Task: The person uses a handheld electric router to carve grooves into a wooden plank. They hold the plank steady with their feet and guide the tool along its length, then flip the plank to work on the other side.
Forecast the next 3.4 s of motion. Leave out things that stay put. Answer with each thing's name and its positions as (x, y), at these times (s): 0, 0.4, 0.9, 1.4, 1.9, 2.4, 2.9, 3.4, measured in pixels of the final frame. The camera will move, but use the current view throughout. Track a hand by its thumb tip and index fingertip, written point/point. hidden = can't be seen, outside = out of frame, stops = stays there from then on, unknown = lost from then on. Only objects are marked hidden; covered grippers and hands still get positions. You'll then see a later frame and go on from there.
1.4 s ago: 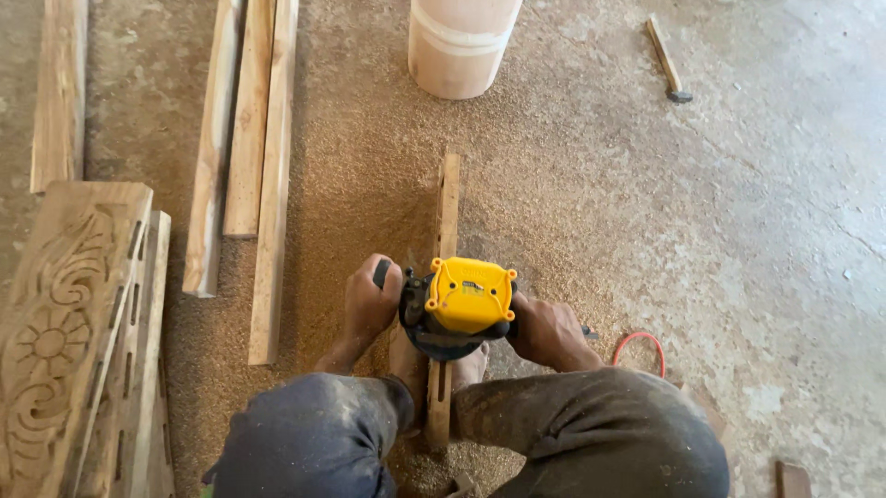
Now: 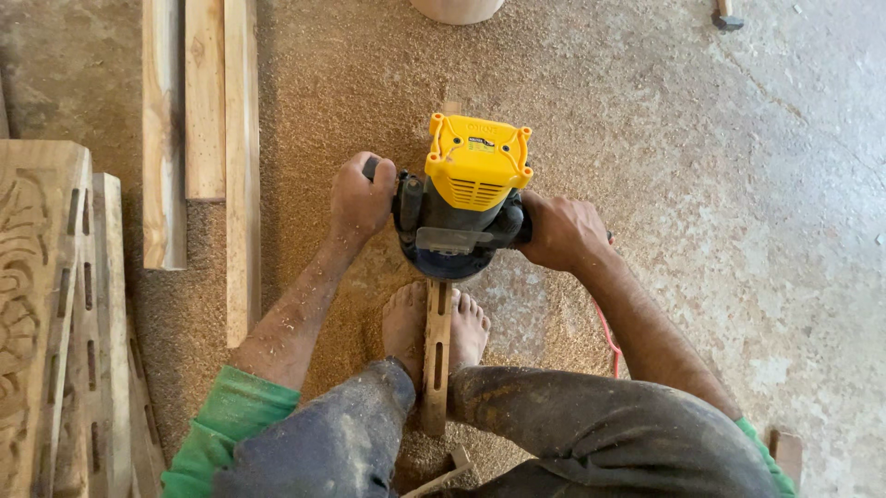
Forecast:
yellow and black electric router: (465, 191) (468, 193) (467, 203) (465, 222) (462, 239) (463, 274) (462, 232) (462, 237)
left hand: (385, 162)/(384, 172) (387, 163)/(385, 173) (384, 171)/(383, 178) (384, 186)/(383, 189) (381, 206)/(379, 209) (377, 233)/(377, 235) (376, 204)/(375, 212) (376, 206)/(377, 212)
right hand: (504, 236)/(518, 213) (507, 235)/(522, 215) (505, 233)/(521, 222) (512, 244)/(523, 229) (511, 264)/(521, 247) (511, 292)/(518, 274) (507, 278)/(516, 258) (502, 283)/(516, 265)

